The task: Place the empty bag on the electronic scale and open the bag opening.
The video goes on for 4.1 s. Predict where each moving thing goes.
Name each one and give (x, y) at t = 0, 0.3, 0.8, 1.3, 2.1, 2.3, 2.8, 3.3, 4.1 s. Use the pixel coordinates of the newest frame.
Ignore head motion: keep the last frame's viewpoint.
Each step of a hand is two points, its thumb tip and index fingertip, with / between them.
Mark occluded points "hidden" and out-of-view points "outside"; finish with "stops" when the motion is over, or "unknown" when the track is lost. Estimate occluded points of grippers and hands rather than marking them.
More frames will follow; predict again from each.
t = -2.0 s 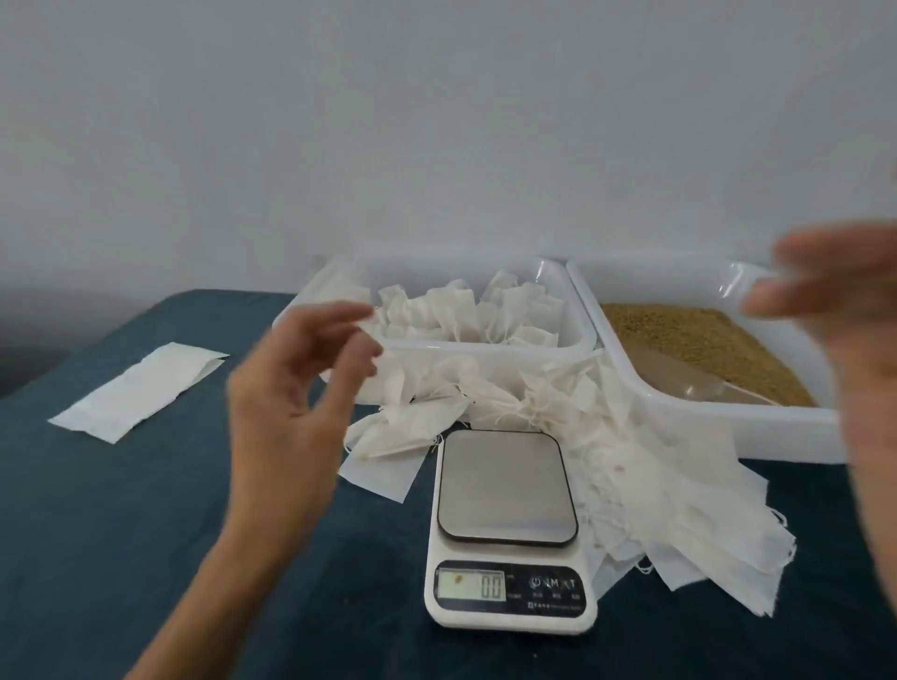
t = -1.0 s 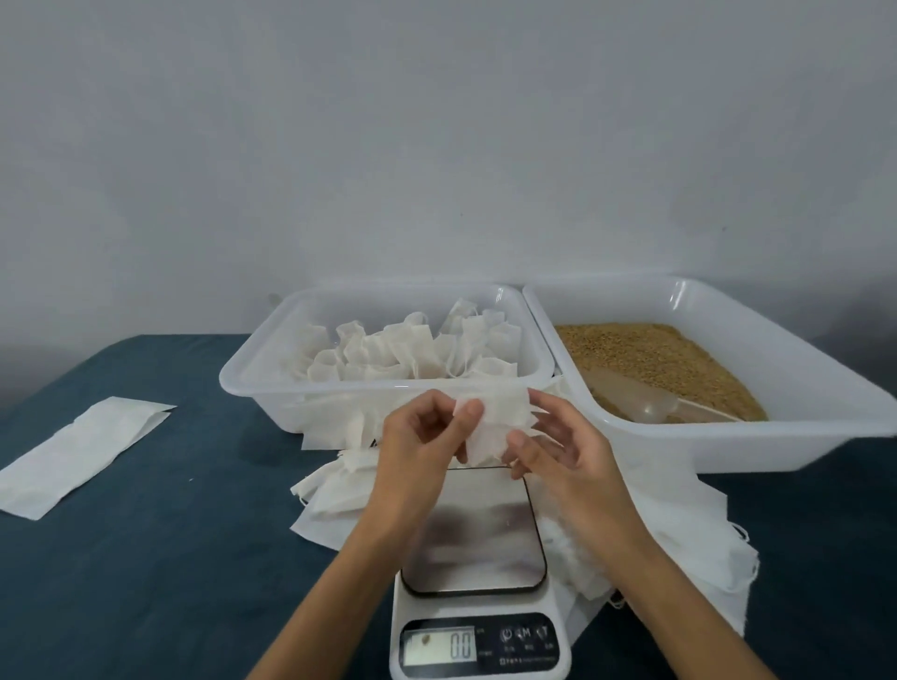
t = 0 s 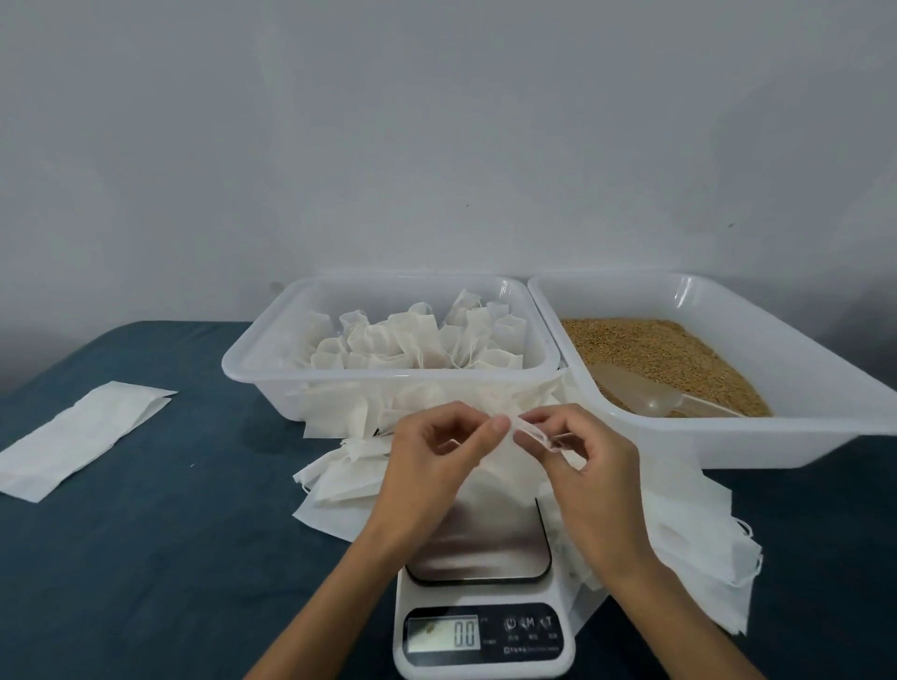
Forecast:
white drawstring bag: (510, 460) (507, 464) (499, 464) (508, 450) (503, 422) (500, 423) (497, 420) (500, 416) (493, 426)
left hand: (506, 419)/(502, 441) (505, 430)/(510, 442) (492, 426)/(500, 444) (512, 427)/(510, 451) (463, 420)/(484, 399) (465, 420)/(493, 398) (458, 412)/(480, 389) (456, 412)/(472, 388) (464, 428)/(479, 404)
right hand: (515, 432)/(531, 447) (505, 454)/(533, 459) (484, 453)/(515, 441) (511, 426)/(502, 431) (538, 418)/(542, 415) (537, 416)/(538, 409) (528, 418)/(527, 425) (545, 411)/(542, 420) (522, 435)/(517, 431)

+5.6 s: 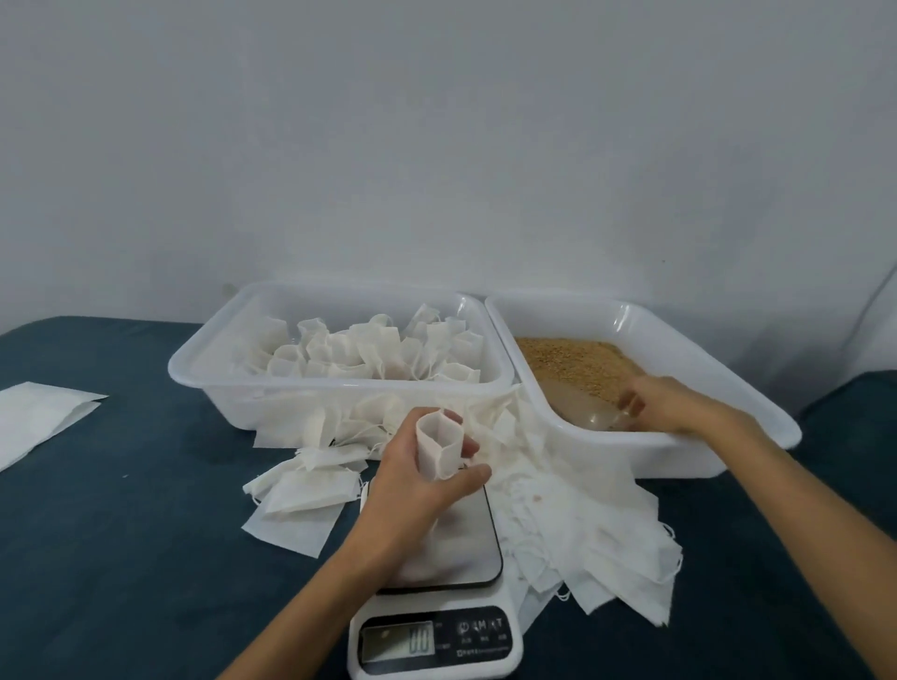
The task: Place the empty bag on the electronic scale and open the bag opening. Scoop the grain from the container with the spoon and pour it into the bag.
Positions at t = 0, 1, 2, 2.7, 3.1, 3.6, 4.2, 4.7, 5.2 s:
clear plastic scoop: (589, 408) (626, 387) (600, 395) (509, 398) (511, 397) (503, 397) stops
right hand: (616, 429)/(621, 406) (685, 376)/(666, 366) (637, 424)/(634, 404) (559, 397)/(542, 369) (564, 390)/(546, 358) stops

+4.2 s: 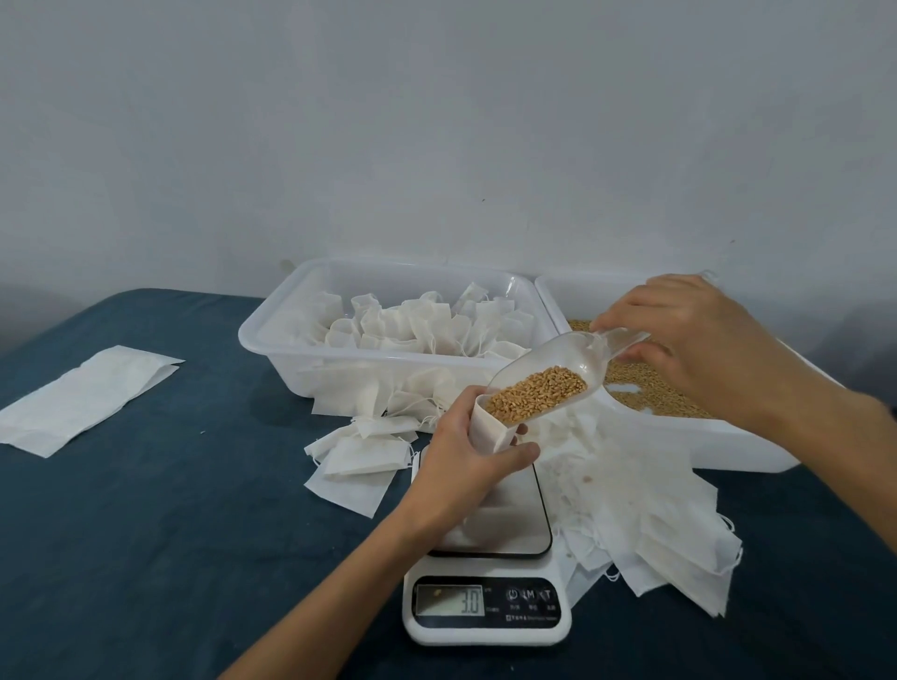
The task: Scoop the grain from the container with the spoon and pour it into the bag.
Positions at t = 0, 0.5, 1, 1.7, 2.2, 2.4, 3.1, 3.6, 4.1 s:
right hand: (623, 364)/(601, 330) (627, 364)/(601, 331) (625, 364)/(600, 333) (622, 366)/(596, 337) (619, 367)/(595, 337) (619, 366)/(595, 337) (620, 364)/(596, 336) (618, 365)/(594, 336) (615, 382)/(595, 355)

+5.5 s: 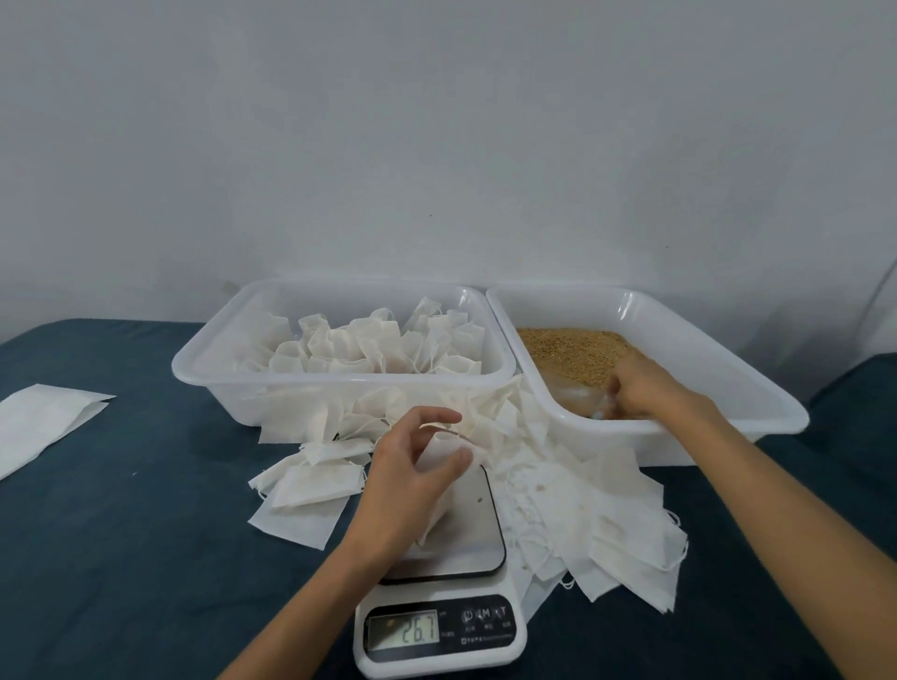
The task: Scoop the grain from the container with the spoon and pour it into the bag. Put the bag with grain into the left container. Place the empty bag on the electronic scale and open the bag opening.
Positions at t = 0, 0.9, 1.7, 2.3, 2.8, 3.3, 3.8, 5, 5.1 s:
white drawstring bag: (446, 470) (405, 339) (410, 353) stops
white drawstring bag: hidden hidden hidden (427, 421) (455, 428) (478, 448) (463, 455) (467, 424) (467, 420)
left hand: (468, 455)/(461, 421) (410, 312)/(415, 308) (409, 418)/(421, 399) (418, 400)/(413, 419) (422, 422)/(420, 407) (491, 432)/(488, 434) (461, 418)/(455, 441) (457, 419)/(458, 423) (445, 430)/(454, 423)
right hand: (609, 419)/(615, 403) (521, 390)/(519, 393) (540, 377)/(535, 379) (460, 441)/(468, 402) (482, 419)/(481, 421) (464, 441)/(497, 450) (474, 427)/(475, 424) (477, 435)/(482, 428) (483, 423)/(493, 422)

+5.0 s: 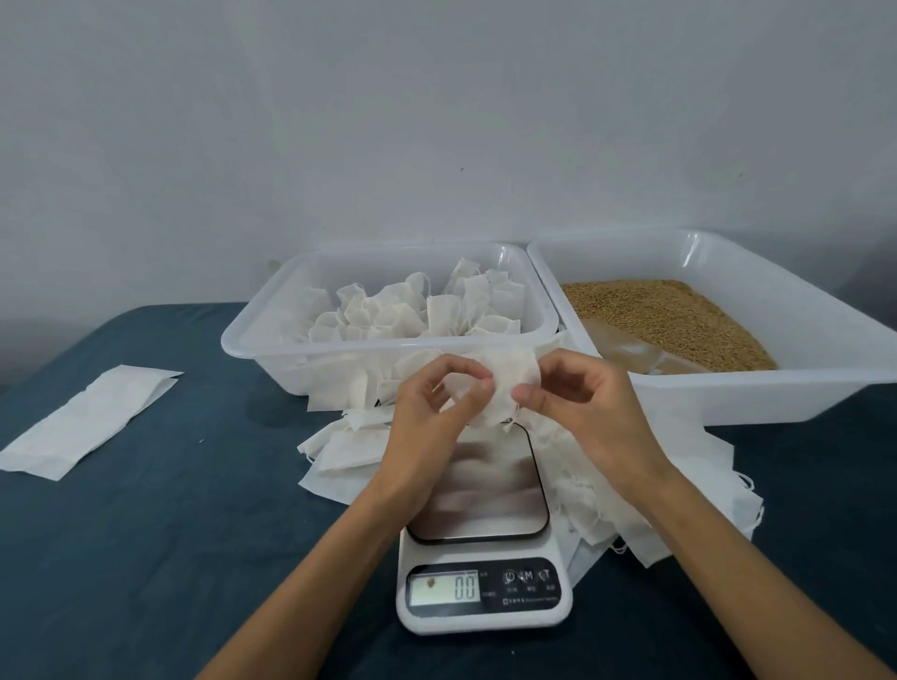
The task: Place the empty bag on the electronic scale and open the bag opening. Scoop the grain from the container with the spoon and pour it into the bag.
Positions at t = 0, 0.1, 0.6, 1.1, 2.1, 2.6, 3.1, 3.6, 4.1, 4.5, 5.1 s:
white drawstring bag: (502, 384) (503, 380) (512, 375) (502, 381) (482, 404) (478, 401) (478, 403) (478, 403) (480, 404) (474, 415) (474, 417)
clear plastic scoop: (628, 351) (628, 351) (628, 351) (628, 351) (629, 349) (701, 297) (646, 328) (649, 340) (656, 300) (556, 343) (558, 347)
left hand: (491, 379)/(492, 383) (480, 392)/(489, 384) (467, 376)/(466, 341) (446, 371)/(460, 355) (526, 414)/(503, 393) (518, 414)/(500, 383) (522, 418)/(503, 385) (522, 416)/(503, 382) (524, 415)/(506, 382) (518, 430)/(500, 396) (520, 431)/(499, 404)
right hand: (511, 395)/(518, 387) (518, 383)/(531, 381) (542, 356)/(563, 398) (539, 364)/(567, 410) (650, 378)/(669, 358) (708, 317)/(748, 308) (682, 341)/(693, 335) (696, 341)/(709, 336) (699, 317)/(696, 314) (618, 335)/(598, 324) (622, 324)/(595, 309)

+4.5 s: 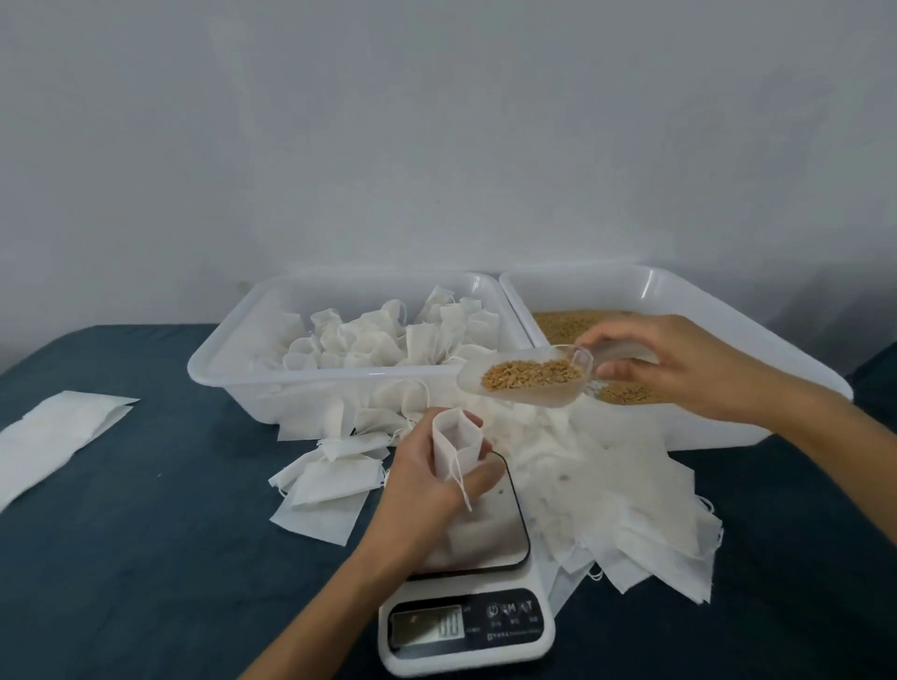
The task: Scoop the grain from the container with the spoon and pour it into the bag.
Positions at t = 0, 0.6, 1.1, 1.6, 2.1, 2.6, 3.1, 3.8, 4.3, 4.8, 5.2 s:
clear plastic scoop: (534, 376) (534, 380) (526, 386) (524, 390) (522, 391) stops
left hand: (500, 462)/(482, 428) (502, 463)/(481, 435) (505, 467)/(488, 420) (506, 465)/(486, 422) (505, 466)/(486, 421) (504, 465)/(485, 420) (503, 464)/(478, 416) stops
right hand: (592, 370)/(573, 358) (596, 360)/(571, 345) (591, 347)/(563, 326) (591, 347)/(559, 326) (588, 351)/(557, 329) (585, 352)/(555, 332) (586, 353)/(555, 334) (582, 358)/(555, 339) (583, 355)/(554, 334) (585, 353)/(556, 332) (585, 361)/(557, 344)

